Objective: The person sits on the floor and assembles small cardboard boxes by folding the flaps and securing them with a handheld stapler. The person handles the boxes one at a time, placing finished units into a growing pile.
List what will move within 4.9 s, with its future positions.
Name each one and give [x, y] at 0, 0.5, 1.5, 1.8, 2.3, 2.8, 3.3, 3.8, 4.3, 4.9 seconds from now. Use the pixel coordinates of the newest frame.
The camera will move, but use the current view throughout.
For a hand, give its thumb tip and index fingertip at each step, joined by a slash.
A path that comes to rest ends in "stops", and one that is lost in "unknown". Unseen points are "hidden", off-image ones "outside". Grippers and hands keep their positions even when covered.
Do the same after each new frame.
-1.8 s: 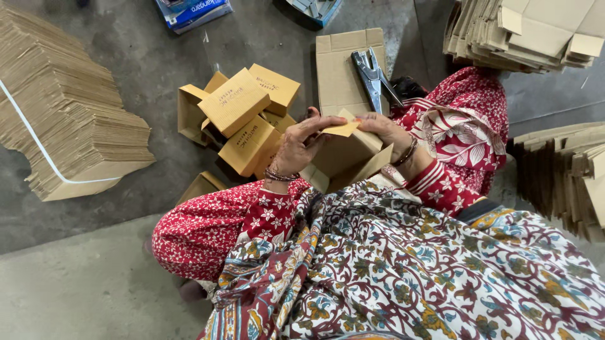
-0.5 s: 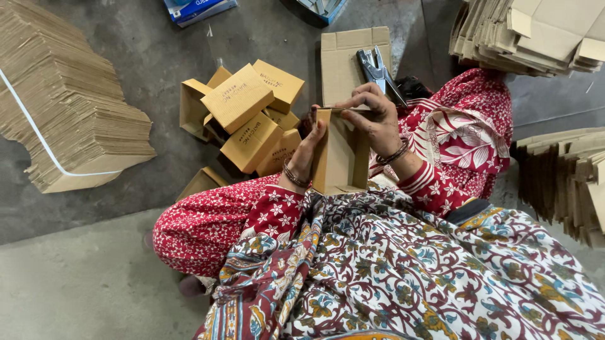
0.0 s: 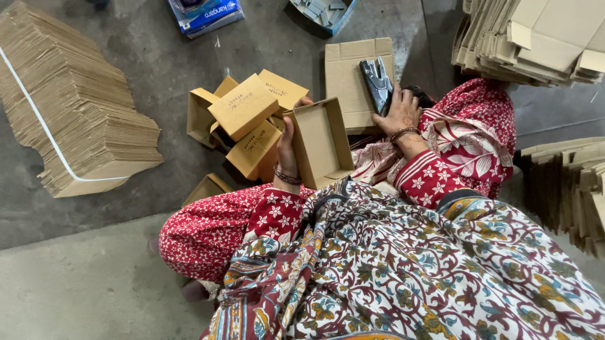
metal plier stapler: [377, 87] [382, 142] [367, 164] [364, 176] [366, 156] [415, 79] [421, 76] [431, 77] [421, 74] [365, 91]
small tan cardboard box: [320, 144] [316, 137] [322, 147] [324, 147] [311, 128] [266, 143] stops
small tan cardboard box: [355, 83] [355, 83] [355, 83] [355, 83] [355, 83] [355, 83] [364, 79] [365, 80] [348, 62] [340, 148]
left hand: [284, 117]/[309, 103] [307, 146]/[317, 118] [329, 161]/[334, 132] [330, 162]/[334, 134] [331, 147]/[319, 119] [356, 117]/[346, 89] [364, 94]/[351, 73] [362, 98]/[353, 70] [327, 76]/[307, 44] [305, 126]/[300, 109]
right hand: [371, 116]/[395, 78] [408, 175]/[367, 163] [372, 204]/[357, 189] [380, 220]/[366, 198] [368, 193]/[353, 174] [383, 100]/[383, 93] [383, 101]/[383, 85] [386, 100]/[384, 85] [381, 105]/[406, 71] [372, 102]/[369, 83]

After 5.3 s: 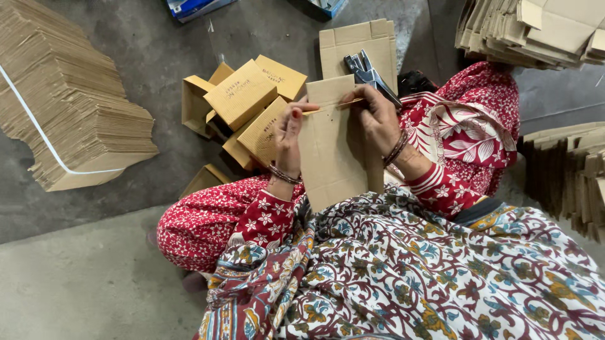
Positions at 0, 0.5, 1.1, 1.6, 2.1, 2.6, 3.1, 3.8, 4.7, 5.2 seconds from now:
metal plier stapler: [369, 76] [369, 76] [362, 76] [364, 86] [380, 149] [370, 146] [365, 168] [371, 152] [384, 74] [384, 74]
small tan cardboard box: [338, 146] [334, 151] [320, 148] [309, 136] [316, 133] [322, 138] [318, 136] [319, 125] [350, 135] [346, 141]
left hand: [294, 112]/[312, 109] [308, 113]/[317, 113] [275, 112]/[309, 94] [284, 138]/[302, 102] [314, 155]/[320, 113] [332, 164]/[329, 121] [329, 154]/[330, 116] [329, 151]/[322, 101] [335, 131]/[328, 88] [329, 127]/[335, 108]
right hand: [361, 111]/[351, 99] [323, 119]/[333, 106] [353, 76]/[360, 61] [361, 95]/[367, 90] [405, 179]/[364, 170] [380, 184]/[365, 179] [389, 205]/[362, 185] [377, 173]/[360, 154] [377, 109]/[370, 95] [386, 104]/[364, 97]

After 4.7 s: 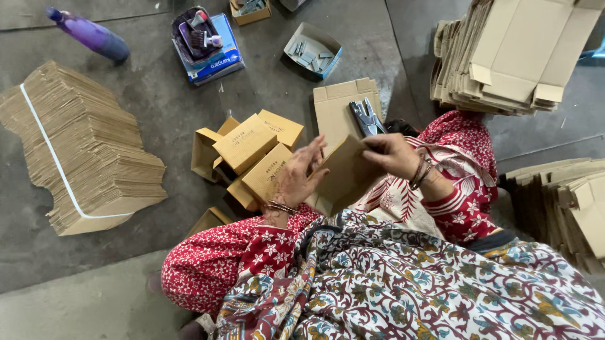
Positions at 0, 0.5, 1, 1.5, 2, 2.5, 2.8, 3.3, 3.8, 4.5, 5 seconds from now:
metal plier stapler: [368, 120] [368, 120] [368, 120] [368, 120] [365, 122] [367, 183] [366, 180] [356, 186] [360, 208] [376, 146] [385, 111]
small tan cardboard box: [342, 175] [338, 180] [329, 185] [332, 187] [308, 175] [307, 171] [313, 174] [315, 177] [317, 180] [264, 168] [255, 177]
small tan cardboard box: [344, 111] [344, 111] [344, 111] [344, 111] [344, 111] [344, 111] [344, 111] [344, 111] [344, 111] [344, 111] [359, 112]
left hand: [328, 172]/[319, 135] [323, 168]/[327, 151] [319, 166]/[315, 145] [302, 158]/[324, 149] [276, 160]/[297, 140] [304, 192]/[310, 156] [319, 197]/[321, 161] [319, 194]/[324, 162] [325, 198]/[329, 166] [296, 171]/[275, 145] [356, 139]/[341, 113]
right hand: [364, 152]/[358, 140] [371, 147]/[352, 142] [332, 173]/[335, 161] [335, 148]/[336, 142] [359, 143]/[377, 120] [396, 209]/[355, 205] [389, 206]/[359, 202] [361, 223]/[354, 221] [379, 243]/[364, 226] [372, 182]/[367, 164] [368, 131]/[373, 113]

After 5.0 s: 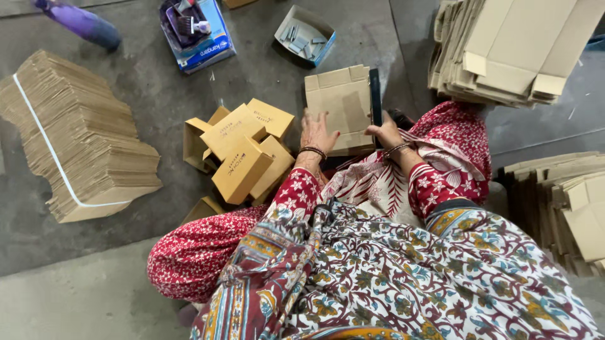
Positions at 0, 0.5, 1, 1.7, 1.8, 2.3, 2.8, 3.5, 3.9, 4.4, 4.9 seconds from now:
metal plier stapler: [374, 102] [375, 101] [364, 107] [349, 116] [349, 116] [349, 116] [353, 112] [355, 179] [356, 176] [344, 174] [347, 198]
small tan cardboard box: [338, 106] [347, 101] [329, 140] [315, 180] [313, 180] [310, 182] [287, 179] [286, 163] [291, 169] stops
left hand: [344, 131]/[329, 103] [330, 114]/[323, 83] [303, 152]/[286, 122] [293, 146]/[308, 146] [297, 147]/[305, 143] [293, 159]/[311, 138] [259, 153]/[285, 131] [296, 188]/[300, 148] [311, 198]/[309, 157] [311, 193]/[307, 153] [312, 194]/[312, 158]
right hand: [356, 123]/[364, 104] [359, 120]/[369, 102] [367, 108]/[360, 93] [339, 149]/[326, 138] [326, 153]/[323, 137] [312, 151]/[320, 144] [349, 137]/[366, 103] [378, 206]/[346, 200] [373, 210]/[350, 193] [353, 210]/[345, 203] [364, 237]/[349, 221]

